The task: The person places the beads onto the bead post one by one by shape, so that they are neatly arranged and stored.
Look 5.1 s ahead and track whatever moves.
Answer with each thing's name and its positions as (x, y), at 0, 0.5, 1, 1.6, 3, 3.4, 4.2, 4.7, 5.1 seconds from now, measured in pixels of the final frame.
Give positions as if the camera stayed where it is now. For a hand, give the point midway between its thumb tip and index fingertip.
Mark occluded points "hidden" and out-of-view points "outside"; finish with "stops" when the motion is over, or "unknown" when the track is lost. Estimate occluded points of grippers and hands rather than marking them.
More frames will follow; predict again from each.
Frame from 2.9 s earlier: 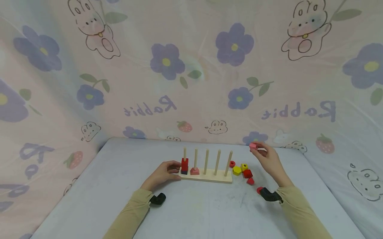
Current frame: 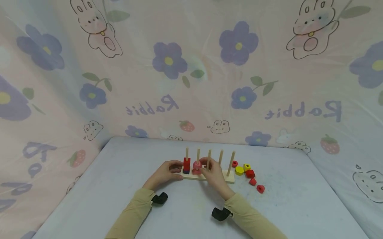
small red bead: (260, 189) (260, 189) (260, 189) (260, 189) (261, 188) (261, 187) (263, 180) (253, 161) (236, 151)
right hand: (201, 165) (201, 168) (208, 171) (245, 174) (260, 188) (260, 188) (262, 179) (253, 162) (237, 153)

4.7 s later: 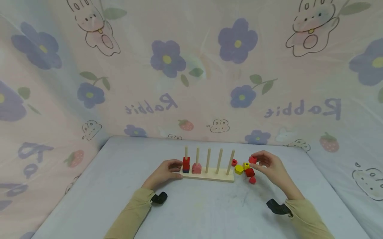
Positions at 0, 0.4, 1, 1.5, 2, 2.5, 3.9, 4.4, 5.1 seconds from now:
small red bead: (253, 160) (236, 151) (214, 147) (210, 149) (209, 153) (208, 165) (207, 172) stops
right hand: (253, 162) (237, 152) (213, 148) (209, 149) (210, 152) (208, 165) (210, 170) (219, 173) (250, 169)

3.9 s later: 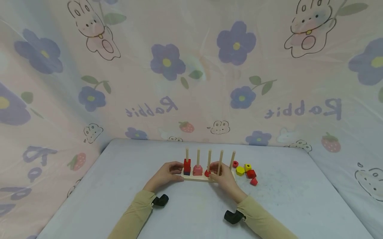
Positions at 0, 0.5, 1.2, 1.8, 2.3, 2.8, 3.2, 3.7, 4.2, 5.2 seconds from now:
small red bead: (254, 182) (254, 182) (254, 182) (254, 182) (253, 182) (253, 182) (255, 182) (257, 181) (254, 169) (213, 147)
right hand: (211, 171) (220, 174) (251, 170) (256, 172) (255, 182) (253, 184) (254, 184) (256, 184) (254, 170) (214, 147)

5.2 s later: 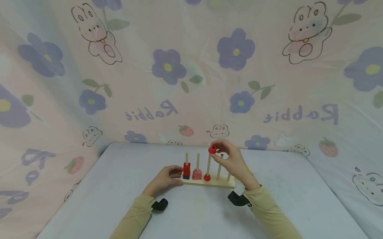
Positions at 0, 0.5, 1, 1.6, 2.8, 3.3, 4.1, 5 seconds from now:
small red bead: (212, 150) (210, 156) (208, 166) (208, 174) stops
right hand: (213, 150) (210, 156) (210, 163) (210, 173) (242, 167) (235, 167) (233, 168) (233, 165)

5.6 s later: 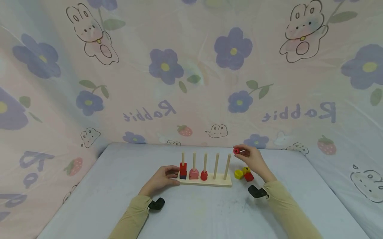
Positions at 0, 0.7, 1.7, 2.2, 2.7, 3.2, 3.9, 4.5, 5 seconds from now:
small red bead: (236, 151) (223, 138) (206, 154) (206, 155) (205, 165) (205, 170) stops
right hand: (236, 153) (223, 141) (205, 154) (207, 155) (207, 164) (208, 170) (210, 170) (227, 178) (248, 171)

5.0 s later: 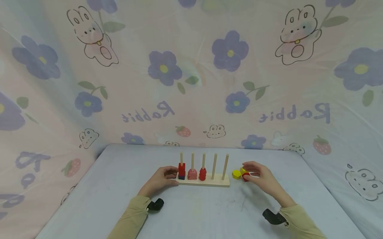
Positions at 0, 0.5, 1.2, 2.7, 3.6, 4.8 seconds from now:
large red polygonal bead: (246, 177) (246, 176) (247, 177) (221, 147) (214, 161) (212, 177)
right hand: (245, 171) (247, 173) (249, 178) (222, 149) (216, 162) (218, 175)

